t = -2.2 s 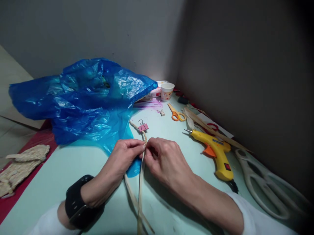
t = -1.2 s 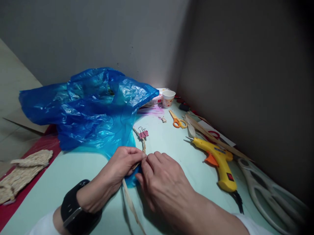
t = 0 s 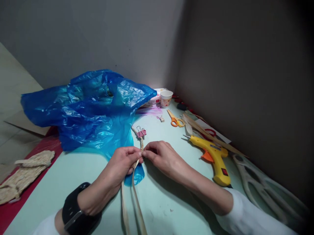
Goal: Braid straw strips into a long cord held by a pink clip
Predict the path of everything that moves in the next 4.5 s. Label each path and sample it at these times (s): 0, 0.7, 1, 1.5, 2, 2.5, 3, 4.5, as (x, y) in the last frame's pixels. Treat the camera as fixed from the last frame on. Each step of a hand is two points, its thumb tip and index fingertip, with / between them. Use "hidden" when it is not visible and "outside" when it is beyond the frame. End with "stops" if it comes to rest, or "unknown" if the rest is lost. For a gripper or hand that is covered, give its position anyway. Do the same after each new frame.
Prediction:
left hand: (146, 152)/(143, 160) (145, 151)/(139, 148) (144, 153)/(140, 151) (140, 156)/(140, 163) (138, 176)/(145, 166) (143, 150)/(143, 156) (148, 155)/(145, 161) (148, 158)/(144, 162)
right hand: (145, 152)/(144, 158) (144, 153)/(142, 160) (144, 155)/(142, 158) (145, 155)/(144, 159) (145, 153)/(141, 157) (146, 152)/(145, 155) (149, 152)/(147, 158) (148, 154)/(148, 163)

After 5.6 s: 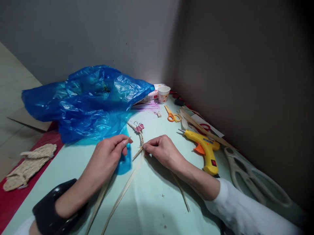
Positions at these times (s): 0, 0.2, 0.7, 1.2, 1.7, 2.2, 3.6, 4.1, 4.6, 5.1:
left hand: (129, 140)/(132, 145) (137, 147)/(135, 152) (142, 148)/(139, 148) (139, 148)/(137, 150) (139, 148)/(136, 149) (139, 149)/(139, 154) (148, 149)/(144, 149) (146, 146)/(143, 151) (144, 149)/(141, 153) (144, 151)/(139, 155)
right hand: (146, 147)/(146, 157) (146, 148)/(145, 156) (146, 146)/(146, 155) (142, 148)/(141, 156) (141, 148)/(140, 157) (145, 148)/(143, 157) (143, 147)/(144, 155) (142, 145)/(144, 142) (149, 149)/(149, 154) (146, 165)/(141, 166)

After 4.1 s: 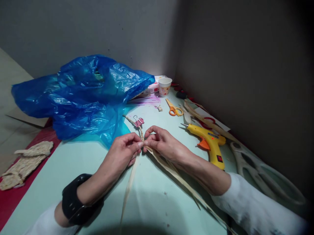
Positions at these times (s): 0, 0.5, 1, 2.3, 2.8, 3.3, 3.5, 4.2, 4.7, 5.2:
braided straw cord with loose strips: (143, 141) (141, 144) (141, 146) (141, 148) (141, 145) (143, 144) (143, 144) (141, 144) (141, 144) (139, 147)
left hand: (146, 142)/(144, 147) (144, 145)/(141, 149) (144, 147)/(139, 151) (141, 150)/(140, 158) (143, 162)/(146, 160) (142, 143)/(144, 145) (149, 146)/(145, 148) (142, 150)/(138, 157) (140, 154)/(137, 157) (143, 154)/(139, 157)
right hand: (142, 141)/(145, 138) (150, 144)/(150, 150) (146, 161)/(142, 162) (147, 149)/(146, 152) (144, 147)/(142, 151) (145, 145)/(144, 151) (145, 146)/(139, 151) (151, 160)/(149, 160) (146, 157)/(143, 161) (141, 157)/(144, 159)

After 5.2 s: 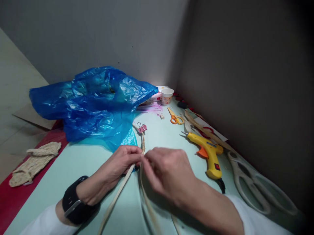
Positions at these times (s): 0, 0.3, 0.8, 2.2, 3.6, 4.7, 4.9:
left hand: (146, 159)/(143, 162) (149, 157)/(147, 164) (146, 157)/(145, 165) (152, 153)/(148, 157) (147, 156)/(141, 163) (146, 159)/(145, 170) (150, 165)/(148, 175)
right hand: (145, 161)/(147, 163) (143, 154)/(143, 162) (150, 153)/(148, 163) (149, 157)/(142, 166) (146, 179)/(142, 177) (151, 156)/(150, 163) (149, 155)/(150, 164)

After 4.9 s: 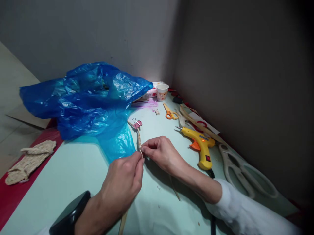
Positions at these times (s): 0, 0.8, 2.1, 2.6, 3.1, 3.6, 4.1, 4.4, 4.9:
braided straw cord with loose strips: (140, 149) (140, 148) (138, 150) (139, 152) (140, 151) (144, 150) (144, 151) (144, 154) (142, 154)
left hand: (143, 159)/(142, 169) (145, 150)/(141, 155) (142, 156)/(135, 160) (142, 156)/(140, 161) (139, 157)/(137, 169) (144, 166)/(146, 174) (148, 151)/(145, 154) (146, 154)/(143, 160) (146, 152)/(140, 162)
right hand: (143, 150)/(144, 158) (141, 152)/(136, 157) (138, 174)/(136, 174) (140, 155)/(144, 164) (143, 154)/(150, 163) (142, 152)/(141, 161) (146, 158)/(142, 167) (151, 156)/(148, 155) (147, 172)/(145, 178)

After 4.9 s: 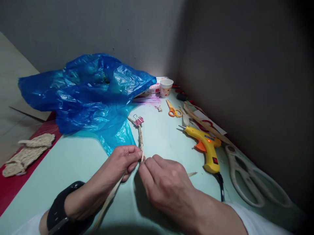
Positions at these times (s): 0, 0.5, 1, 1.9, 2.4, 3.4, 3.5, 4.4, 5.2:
left hand: (146, 151)/(139, 161) (147, 152)/(141, 160) (144, 155)/(140, 165) (142, 164)/(142, 174) (147, 154)/(145, 156) (144, 156)/(142, 165) (144, 155)/(142, 165) (146, 159)/(145, 160) (142, 162)/(141, 173)
right hand: (147, 172)/(144, 178) (148, 147)/(144, 143) (145, 155)/(145, 165) (142, 154)/(141, 166) (144, 156)/(138, 163) (152, 155)/(150, 160) (150, 157)/(149, 162) (143, 157)/(143, 165) (147, 158)/(143, 166)

